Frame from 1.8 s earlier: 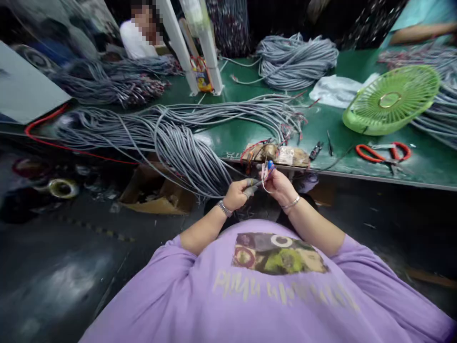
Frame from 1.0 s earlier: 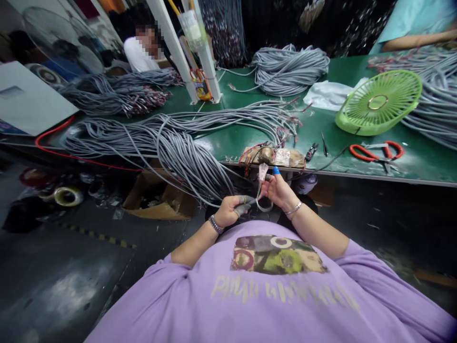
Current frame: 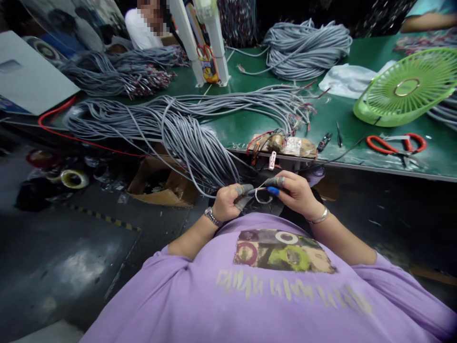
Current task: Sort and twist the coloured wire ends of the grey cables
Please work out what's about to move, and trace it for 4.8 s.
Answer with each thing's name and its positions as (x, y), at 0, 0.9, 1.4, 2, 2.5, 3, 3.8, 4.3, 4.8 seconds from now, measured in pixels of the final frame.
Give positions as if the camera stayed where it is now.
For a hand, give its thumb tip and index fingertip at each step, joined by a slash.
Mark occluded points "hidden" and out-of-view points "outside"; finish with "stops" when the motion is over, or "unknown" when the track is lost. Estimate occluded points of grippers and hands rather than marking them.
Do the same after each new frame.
grey cable with coloured wire ends: (251, 191) (258, 170) (261, 171) (263, 173) (253, 192) (254, 185) hidden hidden hidden
grey cable with coloured wire ends: hidden hidden hidden hidden hidden hidden hidden (233, 39) (237, 95)
left hand: (248, 198)/(252, 190) (257, 173)/(258, 172) (261, 172)/(263, 172) (263, 176)/(262, 177) (249, 194)/(250, 195) (251, 189)/(251, 188) (239, 116)/(234, 110) (243, 57)/(240, 61) unknown
right hand: (270, 192)/(267, 187) (273, 151)/(272, 163) (273, 152)/(270, 160) (279, 150)/(271, 163) (282, 158)/(272, 166) (283, 155)/(277, 167) (301, 141)/(307, 151) stops

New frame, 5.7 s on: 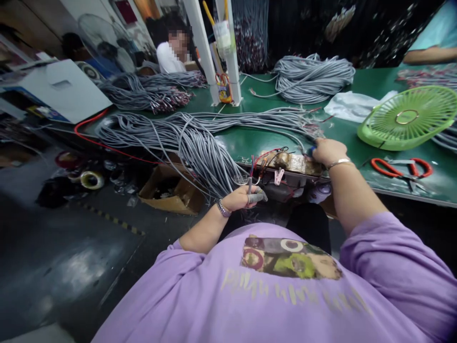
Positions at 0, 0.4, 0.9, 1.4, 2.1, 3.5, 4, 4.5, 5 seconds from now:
grey cable with coloured wire ends: (249, 195) (258, 194) (266, 202) (269, 194) (256, 184) (261, 191) (262, 190) (259, 184) (267, 201)
left hand: (266, 198)/(265, 202) (271, 207)/(260, 209) (265, 207)/(261, 212) (269, 196)/(270, 193) (259, 185)/(256, 184) (260, 195)/(260, 190) (260, 194)/(259, 196) (262, 187)/(260, 187) (269, 206)/(266, 206)

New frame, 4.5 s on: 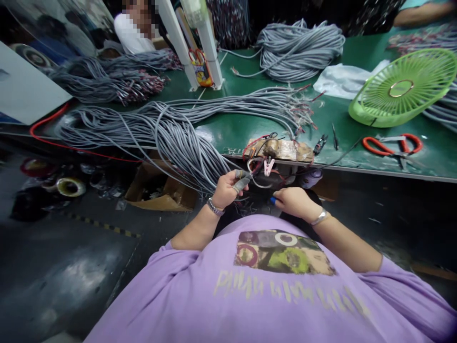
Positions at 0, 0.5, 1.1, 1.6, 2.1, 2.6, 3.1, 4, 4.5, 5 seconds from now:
grey cable with coloured wire ends: (248, 176) (258, 194) (259, 181) (259, 179) (261, 181) (258, 191) (255, 188) (252, 182) (258, 175) (261, 182)
left hand: (251, 181)/(249, 179) (260, 199)/(257, 199) (261, 185)/(259, 184) (262, 181)/(260, 182) (265, 183)/(260, 187) (260, 197)/(257, 198) (255, 192)/(254, 191) (253, 186)/(250, 185) (260, 178)/(256, 177) (265, 183)/(259, 184)
right hand: (274, 198)/(280, 202) (261, 193)/(274, 197) (277, 155)/(271, 171) (273, 152)/(268, 166) (274, 151)/(267, 165) (280, 157)/(271, 172) (273, 188)/(261, 182) (276, 179)/(279, 185) (276, 157)/(269, 169) (273, 151)/(266, 165)

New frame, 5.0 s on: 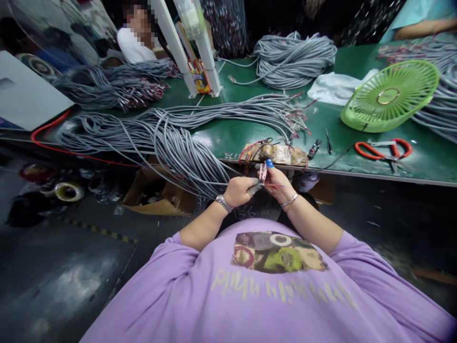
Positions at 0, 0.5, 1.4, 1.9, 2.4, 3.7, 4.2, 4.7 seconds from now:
grey cable with coloured wire ends: (257, 186) (255, 191) (230, 184) (232, 185) (248, 190) hidden hidden hidden
left hand: (261, 187)/(255, 188) (256, 193)/(255, 192) (232, 184)/(236, 190) (233, 184)/(237, 190) (250, 192)/(249, 188) (244, 194)/(246, 186) (240, 127)/(242, 115) (245, 134)/(238, 131)
right hand: (269, 156)/(261, 170) (275, 159)/(264, 173) (270, 167)/(266, 178) (269, 169)/(264, 178) (268, 160)/(260, 173) (282, 161)/(291, 174) (296, 149)/(297, 160) (299, 145)/(297, 156)

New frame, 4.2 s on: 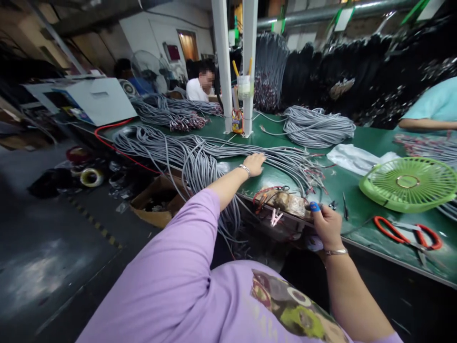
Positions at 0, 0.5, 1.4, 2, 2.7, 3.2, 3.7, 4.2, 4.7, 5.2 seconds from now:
grey cable with coloured wire ends: hidden (266, 173) (270, 248) (241, 235) (254, 244) (259, 242) (263, 245) (263, 245) (264, 243) (267, 242)
left hand: (261, 168)/(265, 159) (264, 175)/(258, 171) (263, 247)/(264, 239) (245, 242)/(238, 251) (251, 252)/(244, 256) (259, 248)/(254, 248) (264, 247)/(263, 230) (251, 244)/(255, 244) (264, 247)/(261, 239) (266, 253)/(268, 231)
right hand: (311, 205)/(311, 215) (315, 202)/(311, 212) (319, 199)/(312, 206) (303, 216)/(299, 223) (266, 242)/(265, 242) (268, 245)/(267, 242) (268, 247)/(270, 244) (267, 253)/(271, 251) (274, 248)/(277, 247) (278, 240)/(281, 243)

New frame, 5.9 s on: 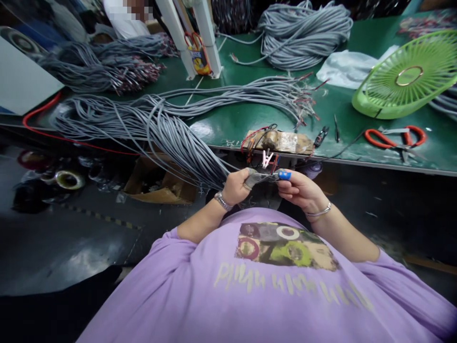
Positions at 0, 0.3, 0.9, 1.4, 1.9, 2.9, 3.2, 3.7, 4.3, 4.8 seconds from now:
grey cable with coloured wire ends: (264, 177) (254, 186) (259, 189) (243, 177) (257, 188) (247, 188) (252, 198) (255, 194) (249, 173) (257, 171)
left hand: (260, 178)/(257, 181) (213, 160)/(221, 179) (261, 197)/(259, 199) (241, 177)/(243, 185) (257, 193)/(255, 189) (245, 191)/(244, 194) (248, 202)/(251, 204) (253, 198)/(255, 199) (248, 177)/(250, 179) (261, 174)/(262, 175)
right hand: (279, 174)/(284, 177) (272, 183)/(277, 185) (266, 186)/(270, 188) (288, 181)/(287, 184) (266, 189)/(274, 194) (260, 190)/(250, 183) (260, 185)/(261, 190) (261, 197)/(268, 197) (283, 151)/(279, 167) (272, 144)/(263, 159)

